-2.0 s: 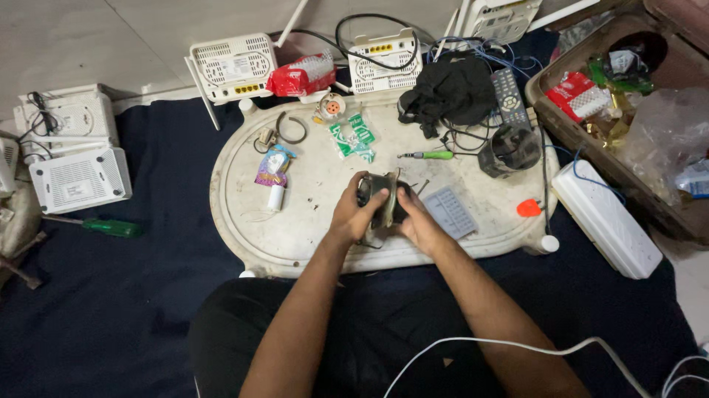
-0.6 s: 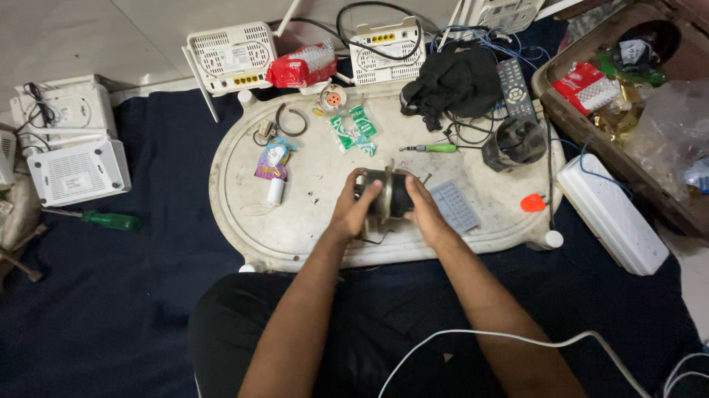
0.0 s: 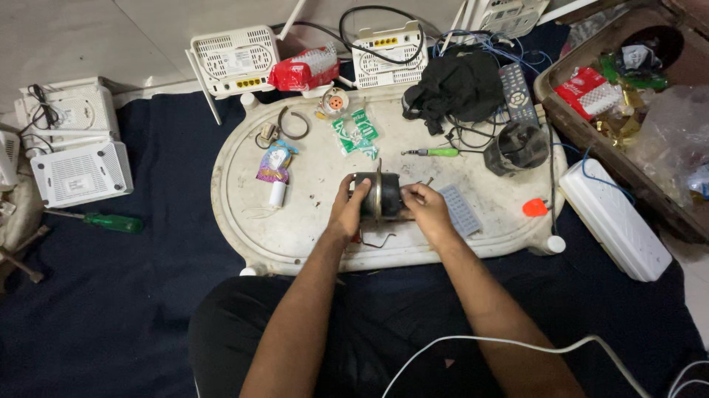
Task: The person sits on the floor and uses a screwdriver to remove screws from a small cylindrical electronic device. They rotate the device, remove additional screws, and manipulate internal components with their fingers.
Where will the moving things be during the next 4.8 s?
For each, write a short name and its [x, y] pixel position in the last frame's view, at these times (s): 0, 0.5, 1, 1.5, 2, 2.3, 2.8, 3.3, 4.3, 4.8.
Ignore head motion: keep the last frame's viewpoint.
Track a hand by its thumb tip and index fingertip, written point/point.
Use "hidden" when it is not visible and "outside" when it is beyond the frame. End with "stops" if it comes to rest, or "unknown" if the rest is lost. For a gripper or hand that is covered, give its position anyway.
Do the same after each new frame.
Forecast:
left hand: [366, 182]/[354, 174] [380, 193]/[365, 176] [391, 216]/[372, 167] [385, 224]/[370, 166] [386, 217]/[375, 168] [390, 218]/[380, 166] [379, 192]/[380, 181] [382, 195]/[381, 180] [387, 199]/[384, 178] [394, 207]/[386, 177]
right hand: [404, 194]/[399, 192] [407, 191]/[405, 188] [414, 192]/[411, 176] [415, 207]/[414, 193] [386, 199]/[389, 184] [385, 196]/[386, 182] [398, 187]/[401, 177] [395, 191]/[403, 187] stops

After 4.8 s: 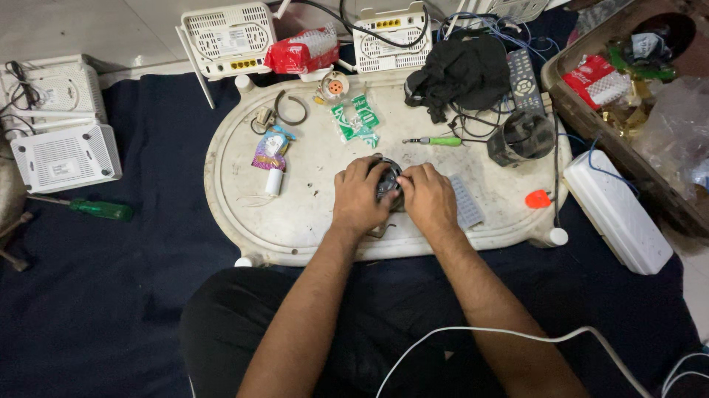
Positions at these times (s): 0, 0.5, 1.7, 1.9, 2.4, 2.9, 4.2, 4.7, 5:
left hand: [395, 197]/[387, 165] [397, 206]/[385, 164] [393, 201]/[395, 171] [393, 200]/[395, 172] [395, 197]/[389, 164] [392, 204]/[382, 151] [406, 198]/[383, 157] stops
right hand: [399, 179]/[407, 175] [400, 180]/[401, 175] [419, 174]/[408, 172] [404, 181]/[399, 177] [408, 184]/[408, 175] [409, 186]/[407, 176] [429, 167]/[404, 165] [423, 166]/[405, 171] [422, 164]/[403, 171]

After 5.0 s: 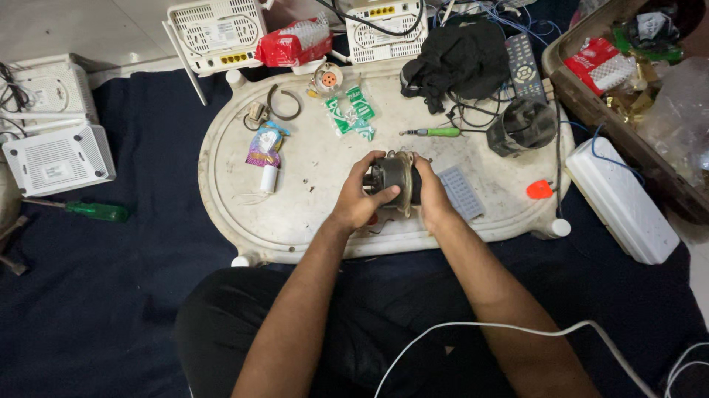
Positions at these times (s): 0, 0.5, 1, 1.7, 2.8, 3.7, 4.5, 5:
small black cylindrical motor with metal flange: [393, 182] [391, 182] [397, 181] [374, 175] [363, 168] [370, 174] [376, 176] [378, 176]
long thin metal bolt: [427, 164] [427, 164] [427, 164] [427, 164] [413, 181] [427, 161] stops
long thin metal bolt: [400, 203] [400, 203] [400, 203] [400, 203] [400, 203] [393, 194] [386, 172] hidden
left hand: [398, 191]/[381, 152] [389, 184]/[381, 154] [400, 187]/[386, 150] [383, 190]/[365, 147] [377, 178]/[349, 143] [382, 196]/[364, 146] [391, 196]/[371, 148] [389, 194]/[375, 148]
right hand: [419, 155]/[400, 163] [415, 160]/[401, 161] [424, 156]/[402, 164] [406, 197]/[401, 187] [419, 180]/[422, 175] [401, 195]/[402, 190] [391, 178]/[393, 167] [393, 177]/[398, 172]

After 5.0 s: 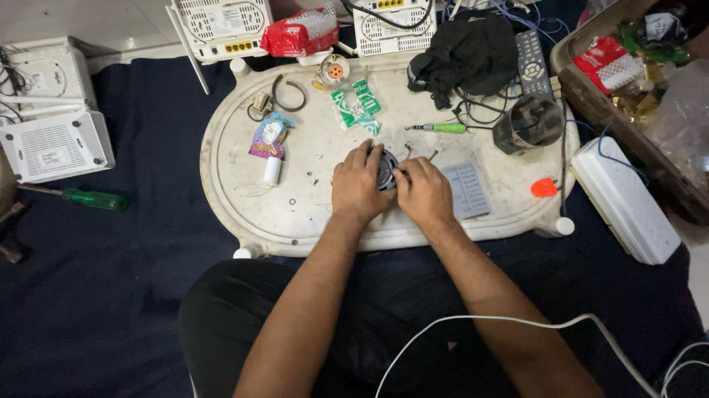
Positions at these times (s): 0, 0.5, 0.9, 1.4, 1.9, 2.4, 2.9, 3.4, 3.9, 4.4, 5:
small black cylindrical motor with metal flange: [382, 171] [381, 170] [380, 172] [382, 171] [379, 163] [378, 159] [385, 171] [387, 173] [399, 176] [385, 167] [400, 179]
left hand: [393, 189]/[380, 143] [389, 199]/[372, 138] [382, 207]/[368, 138] [383, 205]/[369, 141] [394, 183]/[358, 138] [362, 147]/[365, 164] [362, 150]/[381, 165] [367, 153]/[377, 174] [388, 159]/[381, 157] [399, 181]/[371, 142] [407, 201]/[402, 150]
right hand: [397, 172]/[402, 168] [394, 171]/[401, 166] [399, 171]/[404, 165] [402, 172]/[406, 161] [419, 157]/[424, 144] [408, 162]/[406, 155] [380, 188]/[402, 142] [392, 183]/[405, 147] [424, 166]/[408, 161] [432, 152]/[428, 146] [406, 161]/[411, 154]

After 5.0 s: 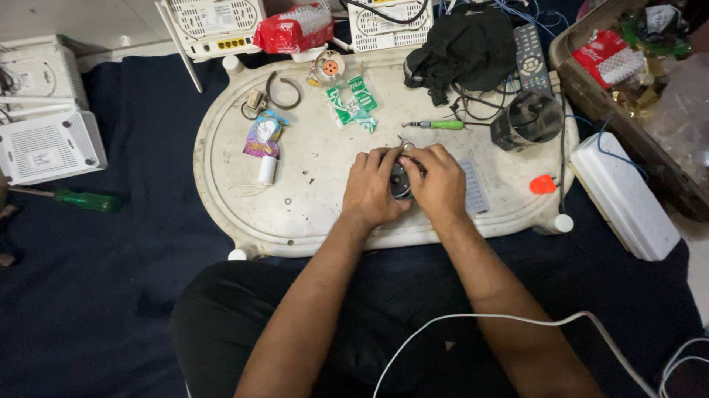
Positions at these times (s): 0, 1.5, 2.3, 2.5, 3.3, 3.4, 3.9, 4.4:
left hand: [404, 199]/[399, 148] [408, 194]/[385, 147] [390, 190]/[378, 154] [391, 188]/[378, 152] [403, 192]/[378, 147] [403, 191]/[378, 148] [396, 188]/[378, 148] [393, 189]/[379, 149]
right hand: [403, 159]/[408, 151] [401, 164]/[402, 151] [392, 171]/[397, 164] [393, 168]/[394, 163] [398, 166]/[400, 154] [397, 166]/[398, 152] [393, 166]/[401, 160] [393, 166]/[401, 160]

